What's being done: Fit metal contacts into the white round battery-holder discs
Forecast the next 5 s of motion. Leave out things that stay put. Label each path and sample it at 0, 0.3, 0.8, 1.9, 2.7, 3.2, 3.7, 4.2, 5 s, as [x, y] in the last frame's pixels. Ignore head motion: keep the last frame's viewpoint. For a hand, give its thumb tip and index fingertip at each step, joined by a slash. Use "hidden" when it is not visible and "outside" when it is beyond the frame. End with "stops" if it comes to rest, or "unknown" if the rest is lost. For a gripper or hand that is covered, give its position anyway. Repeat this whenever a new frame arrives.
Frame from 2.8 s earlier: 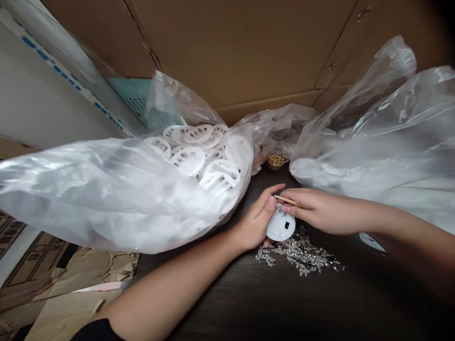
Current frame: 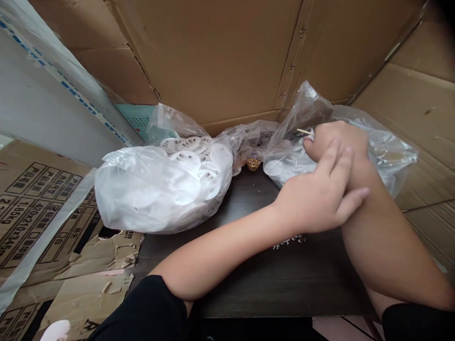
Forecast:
white round battery-holder disc: hidden [303, 159] [256, 189] [249, 188] [250, 189] [250, 189] [250, 190] [251, 191] [255, 196]
thin wooden stick: [306, 133] [317, 185] [275, 205] [269, 209] [273, 196] [275, 193] [265, 211] [280, 186] [269, 200]
small metal contact: hidden hidden hidden hidden hidden [264, 205] [263, 199] [262, 192] [253, 187]
left hand: [374, 195]/[352, 151] [269, 198]/[276, 185] [257, 195]/[252, 178] [252, 192]/[247, 180] [253, 193]/[248, 181] [253, 193]/[248, 181] [253, 193]/[249, 182] [254, 194]/[250, 182] [264, 205]/[260, 187]
right hand: [309, 135]/[318, 141] [292, 171]/[297, 169] [263, 201]/[257, 186] [265, 216]/[268, 218] [264, 206]/[261, 210] [266, 205]/[265, 206] [263, 213]/[262, 215] [264, 194]/[263, 195] [262, 192]/[254, 189]

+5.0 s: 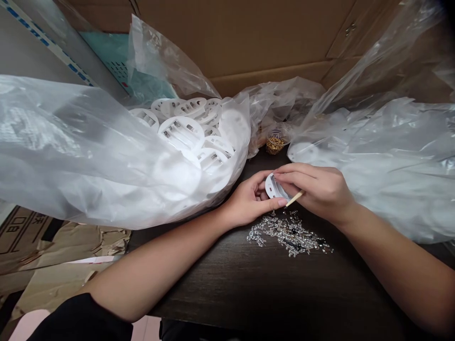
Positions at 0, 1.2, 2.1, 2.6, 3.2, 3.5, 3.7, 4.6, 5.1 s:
thin wooden stick: [296, 197] [296, 195] [292, 190] [301, 148] [289, 154] [295, 152] [299, 151] [309, 141] [292, 174]
left hand: [290, 205]/[283, 177] [284, 201]/[281, 184] [281, 197]/[277, 183] [275, 189]/[274, 181] [272, 189]/[272, 184] [272, 189]/[273, 184] [272, 189]/[274, 183] [271, 194]/[275, 181] [274, 197]/[273, 171]
right hand: [286, 184]/[275, 180] [277, 186]/[274, 183] [276, 186]/[273, 180] [286, 119]/[295, 161] [268, 138]/[285, 167] [278, 134]/[294, 164] [284, 131]/[298, 163] [299, 116]/[314, 150] [272, 184]/[278, 190]

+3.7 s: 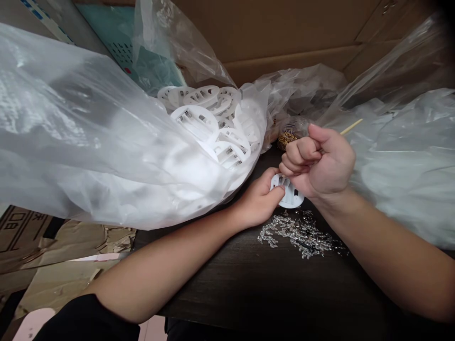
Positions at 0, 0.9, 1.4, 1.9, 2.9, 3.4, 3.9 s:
white round battery-holder disc: [288, 190] [290, 193] [291, 194] [293, 199] [286, 191] stops
thin wooden stick: [326, 146] [339, 134] [311, 171] [317, 184] [311, 161] [314, 158] [315, 156]
left hand: [286, 186]/[287, 180] [286, 192]/[290, 178] [289, 195]/[288, 167] [291, 201]/[291, 169] [284, 184]/[284, 182] [283, 186]/[284, 182] [285, 192]/[285, 167]
right hand: [312, 122]/[321, 159] [330, 104]/[343, 145] [289, 181]/[293, 188] [304, 182]/[303, 188] [283, 144]/[304, 174] [289, 143]/[307, 174] [288, 158]/[296, 170]

